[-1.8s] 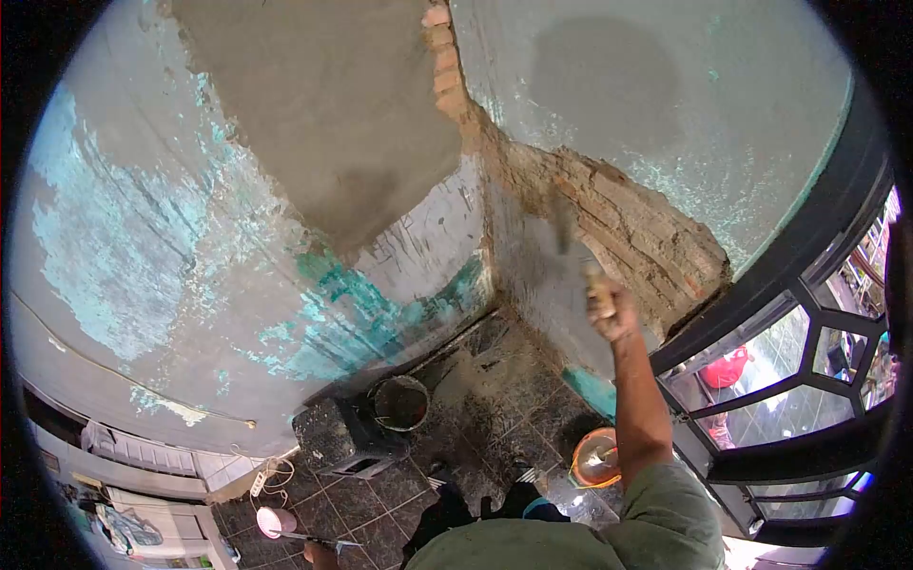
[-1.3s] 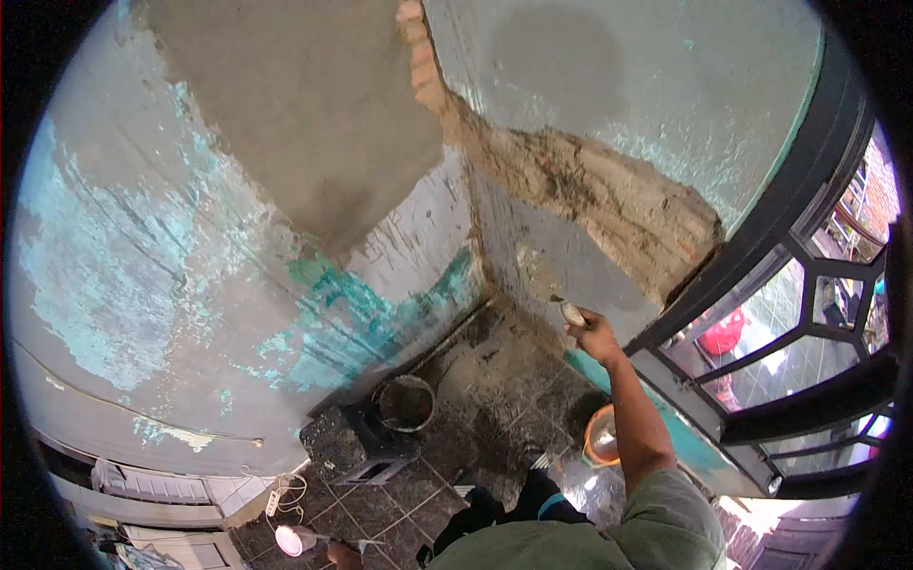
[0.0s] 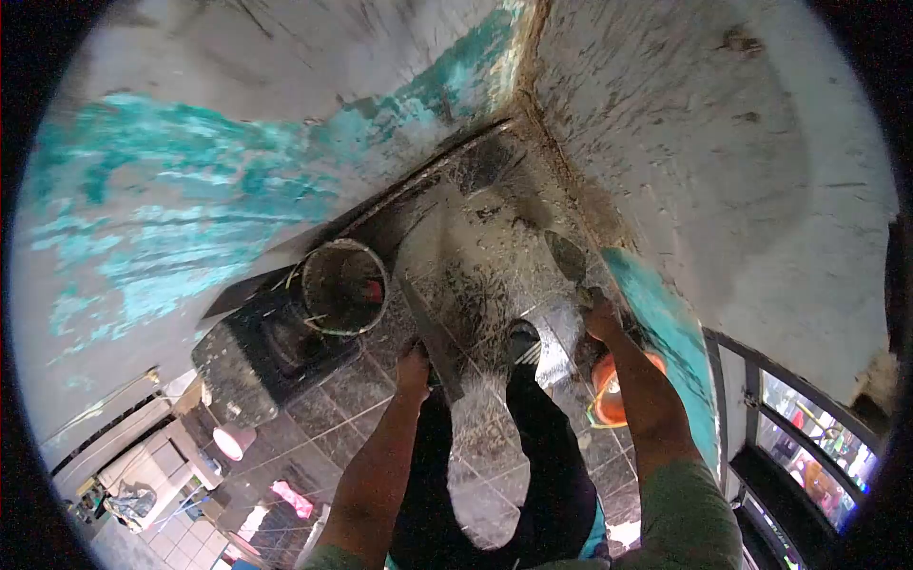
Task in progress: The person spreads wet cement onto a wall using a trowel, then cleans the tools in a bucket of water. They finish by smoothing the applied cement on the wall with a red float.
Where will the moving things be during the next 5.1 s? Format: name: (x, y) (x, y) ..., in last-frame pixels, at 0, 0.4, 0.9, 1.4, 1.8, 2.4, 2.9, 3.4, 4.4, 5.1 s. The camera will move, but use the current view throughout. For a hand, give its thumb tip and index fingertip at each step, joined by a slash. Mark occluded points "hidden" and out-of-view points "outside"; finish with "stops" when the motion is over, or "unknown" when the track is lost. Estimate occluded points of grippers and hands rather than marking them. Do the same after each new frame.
pointed trowel with wooden handle: (572, 269) (540, 262) (535, 206) (506, 198) (544, 227) (498, 250) (498, 251) (515, 236) hidden (823, 451)
rectangular blue plastering float: (429, 339) (453, 289) (465, 274) (461, 273) (454, 249) (477, 235) (481, 238) (460, 239) (261, 542) outside
left hand: (419, 338)/(426, 336) (439, 289)/(447, 287) (464, 281)/(461, 274) (464, 286)/(454, 278) (456, 257)/(452, 248) (475, 250)/(474, 241) (477, 249)/(471, 239) (451, 253)/(451, 245) (264, 522)/(267, 517) (332, 566)/(329, 559)
right hand: (580, 308)/(584, 289) (540, 279)/(549, 262) (550, 238)/(554, 223) (527, 214)/(512, 204) (557, 266)/(565, 250) (500, 279)/(509, 267) (504, 281)/(510, 268) (524, 276)/(533, 263) unknown

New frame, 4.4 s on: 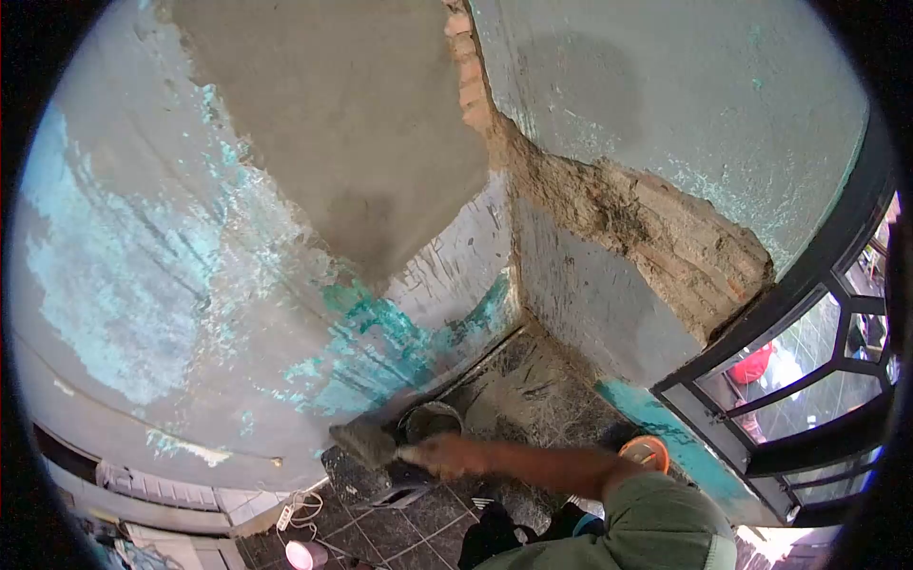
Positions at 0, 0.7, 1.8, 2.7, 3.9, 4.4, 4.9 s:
pointed trowel with wooden handle: (375, 447) (581, 342) (544, 413) (553, 387) (551, 389) (522, 399) (477, 394)
rectangular blue plastering float: (357, 561) outside (472, 459) (505, 426) (507, 397) (507, 399) (502, 412)
left hand: (368, 543)/(370, 541) outside (465, 457)/(466, 452) (501, 424)/(498, 421) (510, 406)/(503, 400) (510, 406)/(505, 405) (499, 412)/(495, 411)
right hand: (410, 453)/(420, 459) (607, 354)/(599, 356) (550, 431)/(556, 433) (557, 396)/(561, 386) (551, 405)/(556, 398) (531, 415)/(534, 413) (498, 405)/(495, 398)

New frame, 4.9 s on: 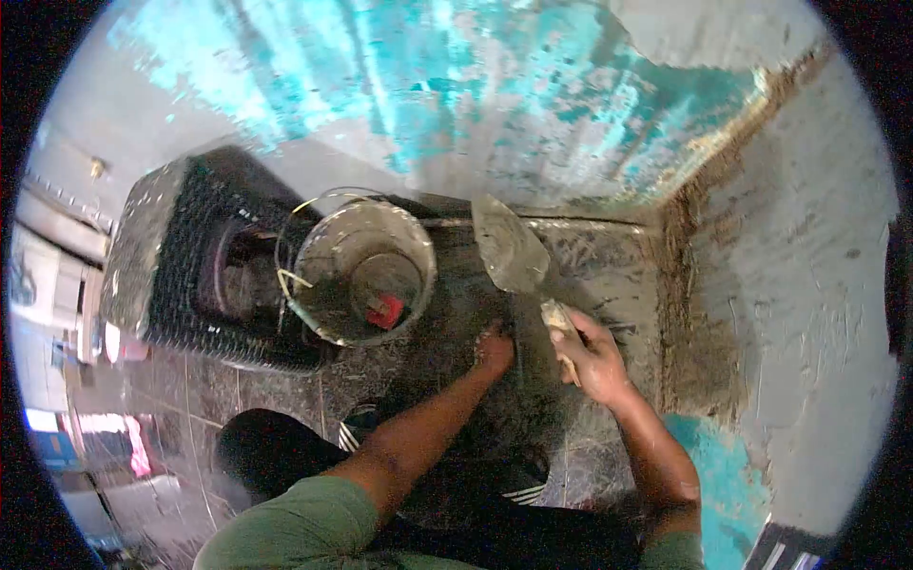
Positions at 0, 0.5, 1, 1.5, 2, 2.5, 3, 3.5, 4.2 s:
pointed trowel with wooden handle: (522, 265) (411, 279) (429, 284) (471, 290) (642, 308) (623, 344) (657, 336) (646, 332) (620, 301)
rectangular blue plastering float: (511, 335) (513, 360) (472, 314) (466, 311) (473, 299) (503, 323) (509, 327) (522, 328) (493, 332)
left hand: (507, 331)/(501, 324) (508, 341)/(499, 333) (470, 311)/(472, 296) (459, 308)/(459, 294) (458, 309)/(448, 289) (495, 331)/(491, 317) (507, 333)/(502, 317) (516, 340)/(508, 326) (486, 338)/(477, 316)
right hand: (553, 334)/(553, 309) (487, 302)/(458, 281) (509, 303)/(477, 282) (549, 317)/(522, 292) (636, 362)/(649, 340) (610, 387)/(627, 363) (644, 391)/(658, 368) (621, 394)/(644, 367) (620, 329)/(631, 307)

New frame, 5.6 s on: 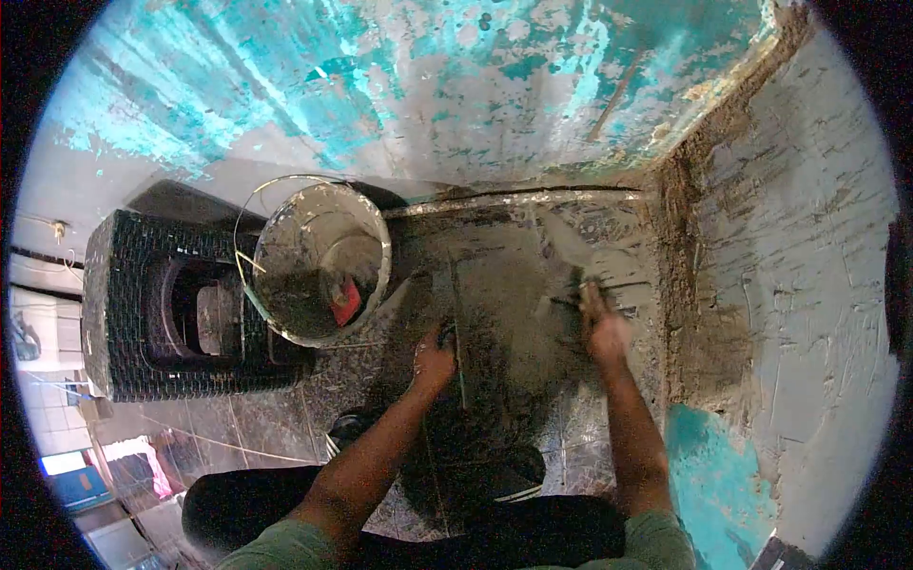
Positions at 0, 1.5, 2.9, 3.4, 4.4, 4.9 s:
pointed trowel with wooden handle: (573, 256) (468, 248) (598, 316) (553, 355) (524, 380) (538, 370)
rectangular blue plastering float: (458, 333) (430, 377) (468, 358) (481, 355) (500, 346) (506, 349)
left hand: (448, 342)/(440, 321) (427, 384)/(411, 370) (461, 371)/(450, 348) (469, 366)/(458, 345) (496, 360)/(490, 345) (495, 356)/(492, 338)
right hand: (585, 307)/(592, 281) (516, 267)/(503, 253) (593, 367)/(601, 355) (559, 404)/(567, 390) (523, 427)/(533, 410) (545, 417)/(538, 410)

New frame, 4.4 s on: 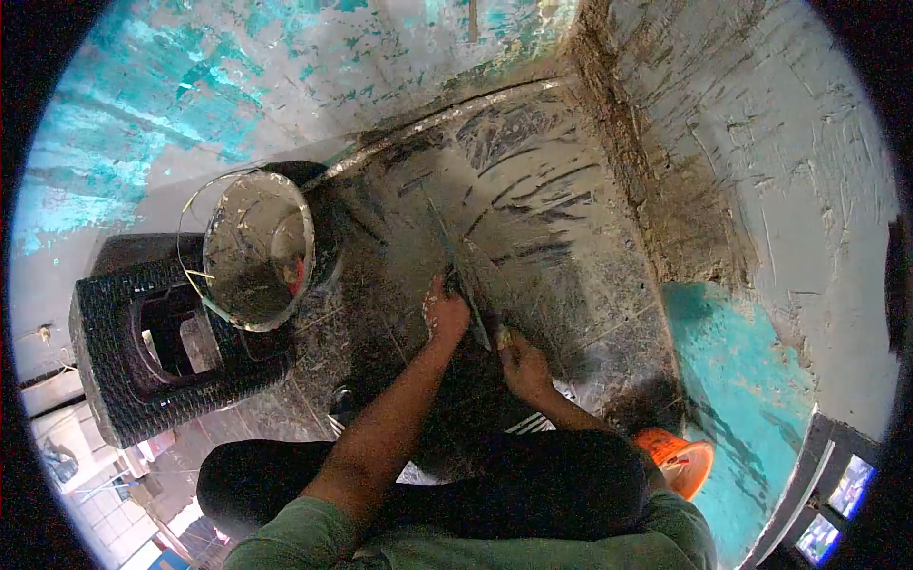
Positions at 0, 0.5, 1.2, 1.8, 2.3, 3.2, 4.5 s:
pointed trowel with wooden handle: (488, 296) (496, 281) (277, 228) (404, 212) (565, 231) (474, 267) (299, 246)
rectangular blue plastering float: (456, 271) (457, 270) (465, 293) (457, 277) (431, 264) (455, 268) (464, 295)
left hand: (456, 285)/(447, 273) (447, 280)/(441, 263) (457, 281)/(446, 262) (446, 286)/(434, 269) (431, 289)/(420, 278) (455, 288)/(443, 272) (453, 295)/(443, 279)
right hand: (501, 345)/(509, 326) (517, 328)/(513, 325) (346, 253)/(312, 229) (509, 228)/(463, 209) (576, 252)/(582, 242) (504, 304)/(517, 300) (389, 244)/(344, 234)

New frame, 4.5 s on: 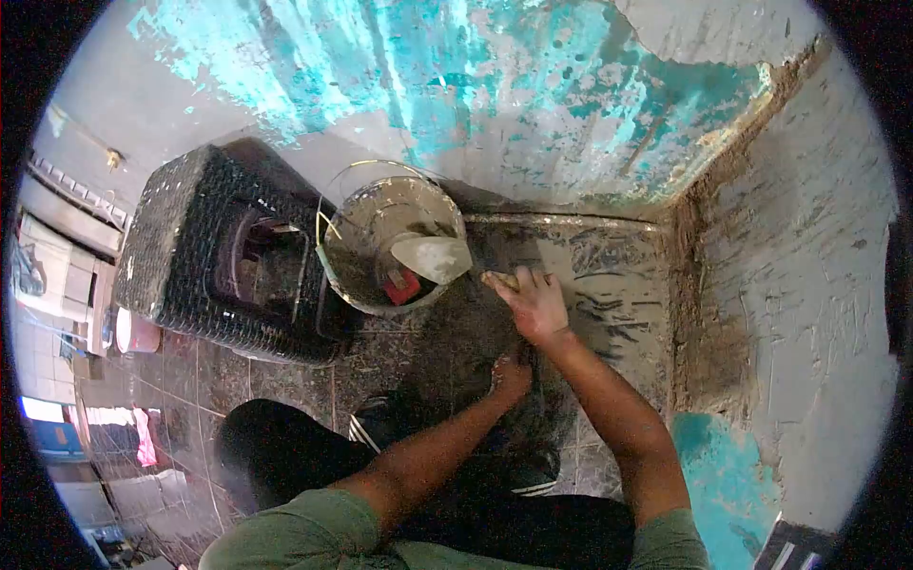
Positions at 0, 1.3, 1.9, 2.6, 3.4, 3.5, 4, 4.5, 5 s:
pointed trowel with wooden handle: (447, 262) (635, 391) (583, 389) (574, 328) (506, 261) (531, 271) outside outside outside
rectangular blue plastering float: (532, 365) (511, 333) (518, 354) (511, 330) (509, 366) (497, 380) (456, 473) outside outside
left hand: (525, 361)/(519, 346) (497, 350)/(493, 340) (509, 361)/(508, 357) (500, 340)/(503, 334) (506, 369)/(506, 356) (498, 369)/(498, 356) (448, 464)/(441, 430) outside outside
right hand: (519, 298)/(490, 274) (629, 413)/(639, 403) (574, 434)/(586, 420) (586, 391)/(582, 384) (566, 304)/(547, 277) (589, 326)/(571, 294) outside outside outside

